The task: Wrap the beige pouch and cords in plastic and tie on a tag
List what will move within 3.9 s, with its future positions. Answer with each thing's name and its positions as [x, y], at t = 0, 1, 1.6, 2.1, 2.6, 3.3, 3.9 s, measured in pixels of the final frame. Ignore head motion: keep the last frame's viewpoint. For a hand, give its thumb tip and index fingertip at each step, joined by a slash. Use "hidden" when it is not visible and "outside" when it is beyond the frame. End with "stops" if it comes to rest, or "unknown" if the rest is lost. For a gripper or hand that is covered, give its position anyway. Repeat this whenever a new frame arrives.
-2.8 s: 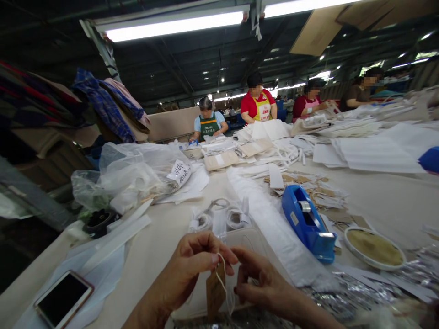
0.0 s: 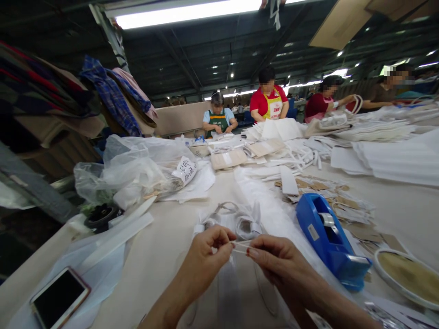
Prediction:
brown paper tag with white string: [237, 248] [233, 205] [235, 200] [237, 196] [233, 194] [226, 194] [227, 198]
left hand: [234, 246]/[226, 255] [229, 207]/[235, 208] [224, 209]/[230, 209] [223, 201]/[226, 202] [229, 200]/[229, 191] [226, 197]/[224, 191] [226, 198]/[226, 200]
right hand: [248, 248]/[248, 260] [238, 206]/[234, 207] [243, 202]/[238, 204] [239, 196]/[232, 194] [232, 189]/[231, 190] [224, 195]/[224, 191] [224, 205]/[225, 194]

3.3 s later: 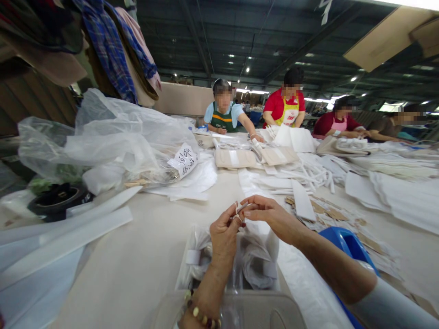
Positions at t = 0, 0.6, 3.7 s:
beige pouch with wrapped cords: [235, 288] [235, 288] [232, 308]
left hand: [241, 215]/[237, 203] [241, 217]/[239, 219] [235, 204]/[232, 207]
right hand: [245, 217]/[242, 208] [238, 228]/[238, 209] outside/[244, 294]

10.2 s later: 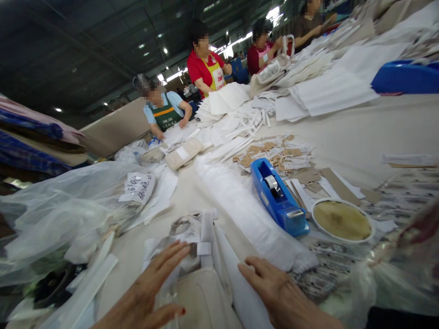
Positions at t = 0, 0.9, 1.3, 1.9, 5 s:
white foam strip: [238, 279] [232, 280] [223, 269] [219, 255] hidden
left hand: [180, 301]/[189, 252] [167, 267]/[173, 254] stops
right hand: [259, 284]/[239, 274] [247, 298]/[234, 284] [234, 303]/[229, 304] [234, 299]/[224, 299] unknown

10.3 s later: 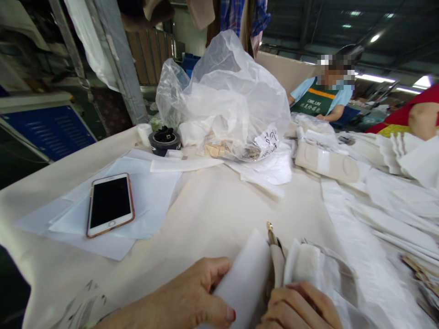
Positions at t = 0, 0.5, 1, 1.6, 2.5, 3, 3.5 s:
beige pouch with wrapped cords: hidden hidden hidden outside outside [298, 313] outside
white foam strip: [241, 279] [243, 288] [253, 280] outside hidden hidden hidden
left hand: [234, 325]/[238, 296] [259, 288]/[249, 282] [264, 284]/[260, 283] [233, 287]/[245, 285] outside unknown

